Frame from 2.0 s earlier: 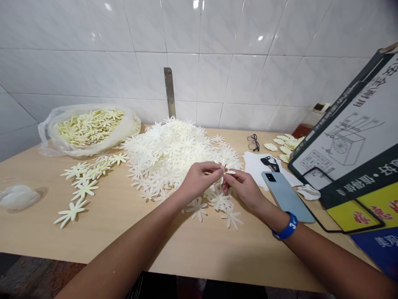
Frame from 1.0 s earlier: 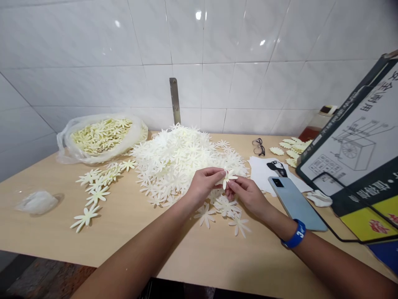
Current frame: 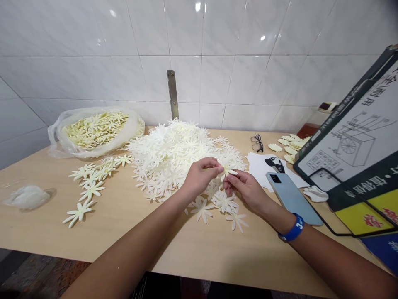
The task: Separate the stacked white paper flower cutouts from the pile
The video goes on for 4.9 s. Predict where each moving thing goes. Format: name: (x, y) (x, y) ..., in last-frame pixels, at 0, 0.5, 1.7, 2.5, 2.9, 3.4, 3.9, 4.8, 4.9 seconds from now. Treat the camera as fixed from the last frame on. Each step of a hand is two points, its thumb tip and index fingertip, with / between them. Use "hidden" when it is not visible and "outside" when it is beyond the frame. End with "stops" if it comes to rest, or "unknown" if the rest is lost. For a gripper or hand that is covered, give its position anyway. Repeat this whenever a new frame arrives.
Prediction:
left hand: (224, 168)/(221, 172) (201, 150)/(197, 153) (214, 168)/(224, 170) (229, 174)/(231, 177) (227, 175)/(230, 178) (225, 175)/(227, 178) (224, 175)/(225, 178) (216, 166)/(218, 167) (212, 161)/(213, 163)

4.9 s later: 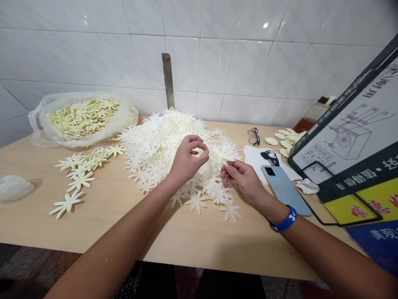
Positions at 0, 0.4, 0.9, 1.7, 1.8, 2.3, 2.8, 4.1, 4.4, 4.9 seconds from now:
left hand: (208, 153)/(209, 154) (197, 144)/(197, 147) (189, 141)/(189, 144) (198, 145)/(195, 150) (196, 148)/(194, 149) (188, 148)/(196, 150) (194, 143)/(187, 135) (201, 145)/(198, 141) (201, 143)/(203, 150) (197, 144)/(200, 144)

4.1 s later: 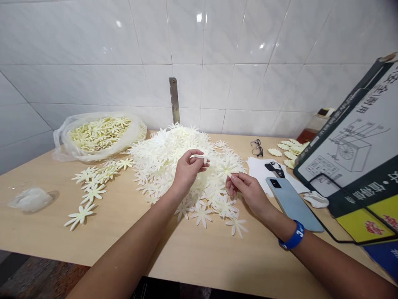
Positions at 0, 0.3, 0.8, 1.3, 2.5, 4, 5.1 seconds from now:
stack of white paper flower cutouts: (225, 171) (224, 172) (223, 172) (226, 179) (225, 179) (225, 173) (225, 173)
left hand: (205, 158)/(203, 155) (205, 157)/(207, 163) (202, 158)/(205, 158) (225, 178)/(227, 180) (223, 176)/(224, 180) (208, 168)/(208, 158) (222, 174)/(223, 165)

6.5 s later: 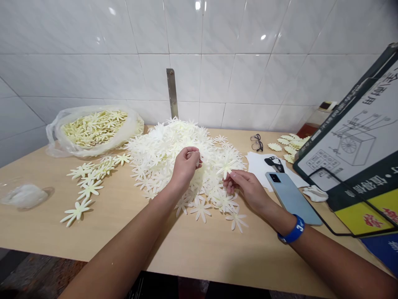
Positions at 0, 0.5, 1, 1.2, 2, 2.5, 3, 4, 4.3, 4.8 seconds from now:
stack of white paper flower cutouts: (226, 169) (226, 169) (227, 175) (224, 171) (225, 166) (225, 169) (228, 176) stops
left hand: (201, 153)/(199, 152) (211, 158)/(208, 156) (226, 172)/(230, 175) (213, 155)/(213, 157) (203, 156)/(210, 156) (210, 157)/(217, 154) (226, 173)/(230, 175) (226, 174)/(228, 176) (226, 173)/(229, 177) (230, 176)/(233, 178)
right hand: (228, 173)/(225, 183) (228, 172)/(226, 185) (227, 173)/(227, 187) (228, 173)/(227, 187) (228, 172)/(226, 185) (230, 173)/(227, 184) (229, 175)/(226, 188) (232, 175)/(228, 191) stops

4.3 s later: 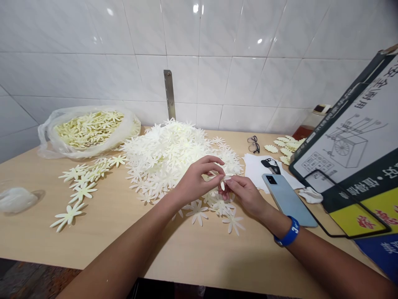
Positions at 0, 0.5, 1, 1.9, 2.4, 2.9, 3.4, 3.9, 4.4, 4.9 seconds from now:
stack of white paper flower cutouts: (224, 180) (224, 181) (224, 176) (222, 176) (224, 173) (223, 170) (226, 178) (226, 171) (226, 176) (225, 171)
left hand: (222, 176)/(225, 180) (226, 179)/(230, 181) (222, 170)/(223, 174) (212, 163)/(216, 161) (206, 156)/(206, 157) (206, 157)/(203, 156) (224, 178)/(229, 178) (202, 156)/(198, 152) (225, 177)/(229, 173) (201, 156)/(200, 156)
right hand: (227, 179)/(224, 194) (226, 180)/(224, 194) (223, 180)/(225, 194) (225, 173)/(227, 189) stops

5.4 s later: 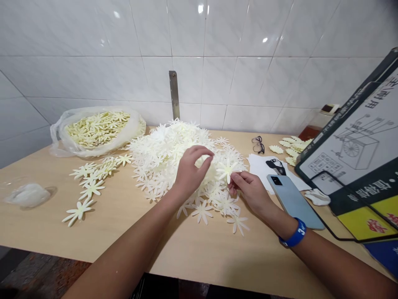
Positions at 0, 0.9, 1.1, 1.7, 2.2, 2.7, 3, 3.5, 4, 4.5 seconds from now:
stack of white paper flower cutouts: (228, 171) (227, 176) (227, 176) (225, 180) (229, 172) (233, 172) (235, 181) (235, 179) (231, 180) (232, 172)
left hand: (212, 159)/(216, 157) (226, 173)/(225, 178) (225, 173)/(225, 177) (227, 179)/(220, 179) (217, 161)/(211, 163) (212, 160)/(211, 152) (234, 180)/(234, 176) (231, 176)/(230, 177) (230, 176)/(228, 179) (203, 155)/(199, 153)

